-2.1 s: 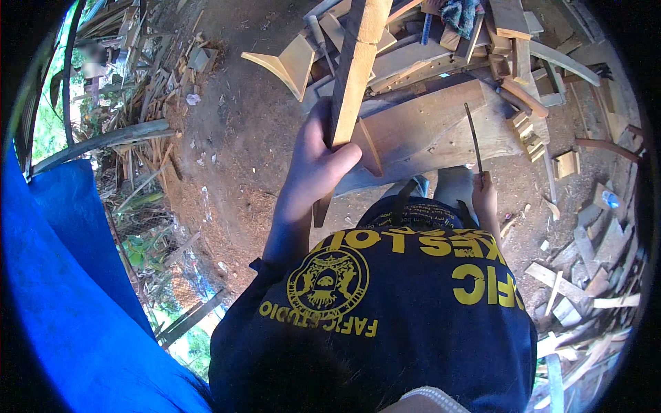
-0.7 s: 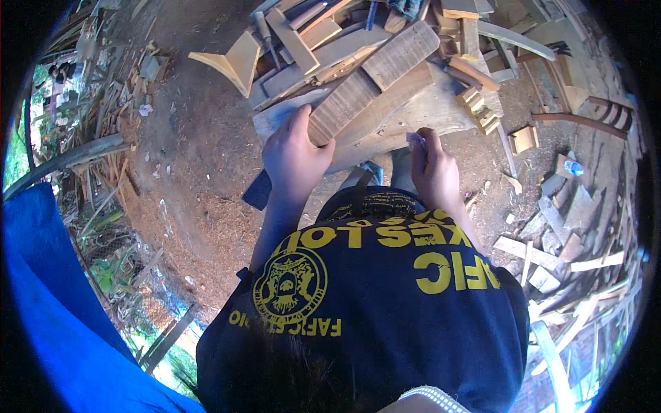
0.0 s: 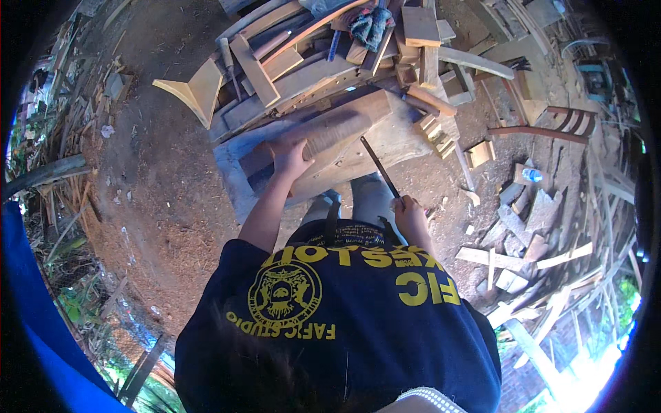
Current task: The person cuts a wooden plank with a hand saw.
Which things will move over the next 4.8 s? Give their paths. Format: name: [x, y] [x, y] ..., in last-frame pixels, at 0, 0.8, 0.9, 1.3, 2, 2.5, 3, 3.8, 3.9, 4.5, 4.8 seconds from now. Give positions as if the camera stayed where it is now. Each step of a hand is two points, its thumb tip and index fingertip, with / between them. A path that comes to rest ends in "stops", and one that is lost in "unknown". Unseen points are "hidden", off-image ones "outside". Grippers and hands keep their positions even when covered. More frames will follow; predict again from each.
curved wooden plank: [308, 142] [317, 159] [319, 157] [320, 153] [313, 158] [303, 164] [303, 164] [303, 164] [303, 164] [311, 146] [273, 81]
saw blade with white wrapped handle: [386, 178] [391, 109] stops
blue hacksaw blade: hidden outside outside [413, 23] [322, 59] [262, 83] [231, 114] [228, 136] [233, 130] [298, 135] [266, 66]
plaid cloth rag: [370, 28] [355, 19] [359, 17] [377, 50] [339, 141] [310, 172] [299, 164] [395, 194] [418, 187] [443, 193] [468, 181]
left hand: [312, 158]/[302, 138] [317, 155]/[307, 150] [316, 156]/[306, 151] [317, 155]/[306, 153] [331, 77]/[348, 77] [282, 84]/[289, 81] [222, 104]/[228, 94] [219, 119]/[230, 113] [240, 120]/[253, 126] [299, 154]/[291, 135] [268, 100]/[258, 85]
right hand: [398, 201]/[402, 204] [382, 34]/[392, 40] [378, 31]/[391, 37] [418, 61]/[417, 58] [353, 147]/[367, 126] [340, 160]/[349, 150] [335, 200]/[336, 174] [423, 141]/[408, 139] [436, 144]/[420, 142] [478, 176]/[464, 169] [486, 180]/[470, 168]

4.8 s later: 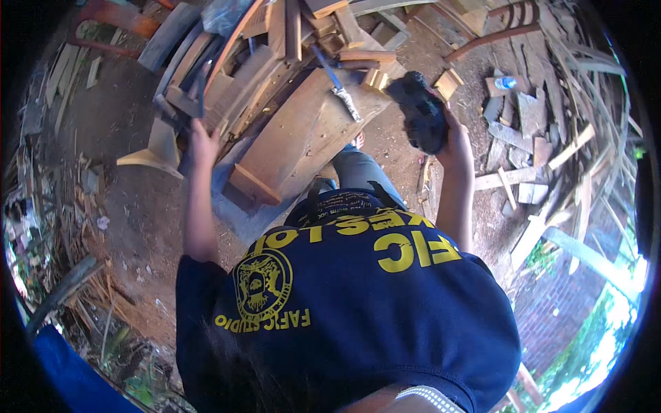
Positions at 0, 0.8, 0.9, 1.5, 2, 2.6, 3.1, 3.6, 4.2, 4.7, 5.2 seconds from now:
curved wooden plank: [209, 112] [183, 111] stops
blue hacksaw blade: [200, 101] [199, 99] [199, 99] [199, 99] [199, 99] [199, 99] [199, 99] [182, 105] [223, 130] [269, 128] [284, 117]
plaid cloth rag: [420, 112] [371, 129] [356, 141] [317, 192] [289, 147] [295, 148] stops
left hand: [217, 129]/[202, 120] [269, 112]/[251, 79] [322, 142]/[308, 92] [303, 199]/[301, 193] [271, 154]/[261, 146] [301, 153]/[287, 133] [295, 138]/[281, 125] [195, 124]/[192, 119] [240, 162]/[236, 150] [270, 155]/[254, 138] [276, 142]/[260, 129]
right hand: [447, 104]/[426, 99] [393, 114]/[379, 116] [372, 130]/[364, 133] [342, 167]/[338, 164] [304, 113]/[303, 98] [310, 162]/[306, 147] [342, 174]/[333, 166] [346, 137]/[341, 137] [333, 121]/[329, 119] [337, 104]/[336, 105] [353, 93]/[351, 94]

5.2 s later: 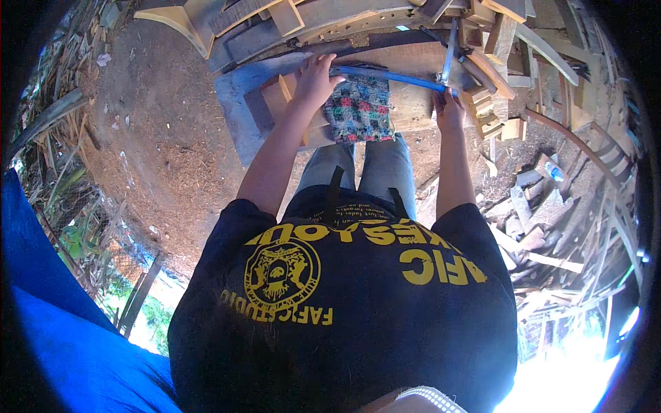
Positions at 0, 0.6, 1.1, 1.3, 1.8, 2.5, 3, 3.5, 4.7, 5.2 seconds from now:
blue hacksaw blade: [380, 74] [376, 73] [377, 71] [375, 71] [380, 71] [396, 83] [403, 94] [394, 106] [394, 124] [393, 131]
plaid cloth rag: [358, 105] [358, 105] [358, 107] [357, 106] [358, 108] [359, 113] [361, 118] [362, 124] [359, 130] [360, 135]
left hand: [341, 79]/[333, 54] [339, 76]/[338, 62] [335, 84]/[341, 79] [334, 94]/[342, 82] [350, 78]/[341, 72] [348, 87]/[351, 82] [349, 87]/[354, 78] [351, 114]/[353, 102] [349, 117]/[352, 112] [351, 129]/[351, 125]
right hand: [448, 89]/[445, 87] [439, 82]/[446, 89] [380, 85]/[369, 73] [382, 85]/[371, 73] [377, 75]/[377, 68] [372, 87]/[367, 83] [371, 83]/[366, 76] [369, 107]/[367, 103] [372, 111]/[368, 105] [370, 120]/[365, 111]

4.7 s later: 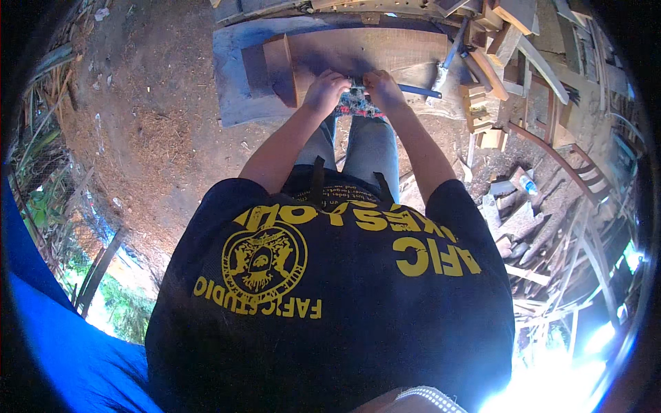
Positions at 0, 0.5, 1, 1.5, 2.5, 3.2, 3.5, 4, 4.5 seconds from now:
curved wooden plank: hidden hidden hidden hidden outside [315, 58] stops
blue hacksaw blade: [402, 88] [399, 96] [407, 108] [404, 97] [450, 131] [411, 133] [363, 67] [352, 66] [357, 77]
plaid cloth rag: [355, 100] [354, 106] [358, 106] [359, 113] [412, 157] [399, 158] [365, 87] [353, 86] [357, 97]
left hand: [344, 88]/[349, 84] [344, 102]/[344, 98] [342, 104]/[347, 92] [354, 126]/[351, 119] outside [314, 68]/[300, 49] [335, 42]/[322, 51] stops
right hand: [368, 88]/[366, 81] [364, 96]/[361, 87] [373, 102]/[372, 89] [376, 116]/[368, 107] [434, 129]/[421, 135] [388, 154]/[392, 154] [362, 91]/[373, 86] [351, 96]/[360, 92] [354, 101]/[360, 96]

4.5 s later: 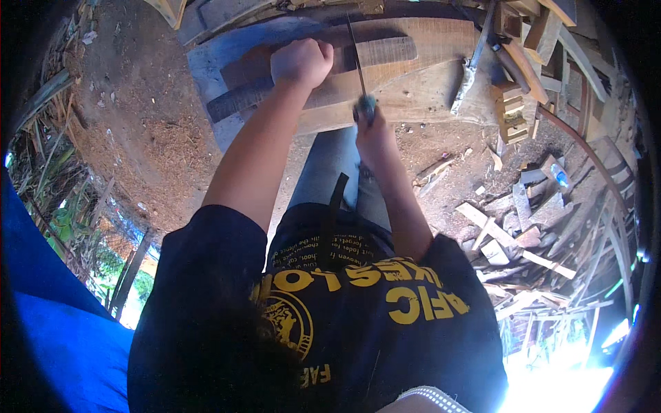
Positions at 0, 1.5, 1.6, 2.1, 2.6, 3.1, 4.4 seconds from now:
blue hacksaw blade: [362, 83] [370, 108] [367, 98] [363, 63] [368, 99] [369, 98] [364, 70]
plaid cloth rag: [366, 108] [373, 139] [370, 128] [367, 91] [371, 129] [370, 126] [366, 99]
right hand: [362, 114]/[370, 106] [367, 135]/[372, 124] [365, 123]/[371, 110] [361, 103]/[371, 93] [362, 123]/[370, 115] [364, 125]/[370, 118] [360, 108]/[365, 102]

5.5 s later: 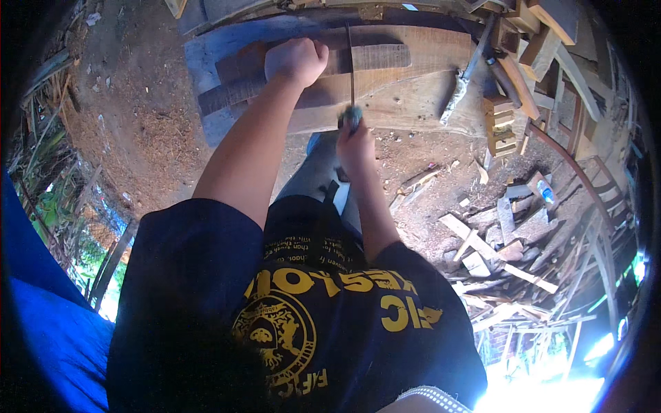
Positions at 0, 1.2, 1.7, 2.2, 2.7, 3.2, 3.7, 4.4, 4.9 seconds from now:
curved wooden plank: [302, 68] [303, 70] [305, 69] [301, 70] [303, 66] [303, 66] [299, 55] [288, 38] [308, 57]
blue hacksaw blade: [352, 91] [355, 70] [359, 71] [359, 112] [353, 148] [374, 159] hidden hidden hidden
plaid cloth rag: [351, 119] [356, 96] [358, 97] [358, 139] [354, 181] [365, 190] hidden hidden hidden
left hand: [324, 44]/[309, 58] [323, 46]/[310, 60] [328, 45]/[313, 58] [324, 47]/[312, 61] [325, 43]/[310, 57] [324, 43]/[310, 56] [335, 29]/[328, 41] [322, 32]/[312, 47] [331, 29]/[316, 31]
right hand: [348, 119]/[356, 115] [351, 105]/[359, 100] [352, 110]/[358, 103] [352, 132]/[358, 129] [351, 184]/[358, 179] [359, 192]/[364, 184] [446, 253]/[430, 252] [426, 252]/[422, 243] [435, 242]/[444, 232]

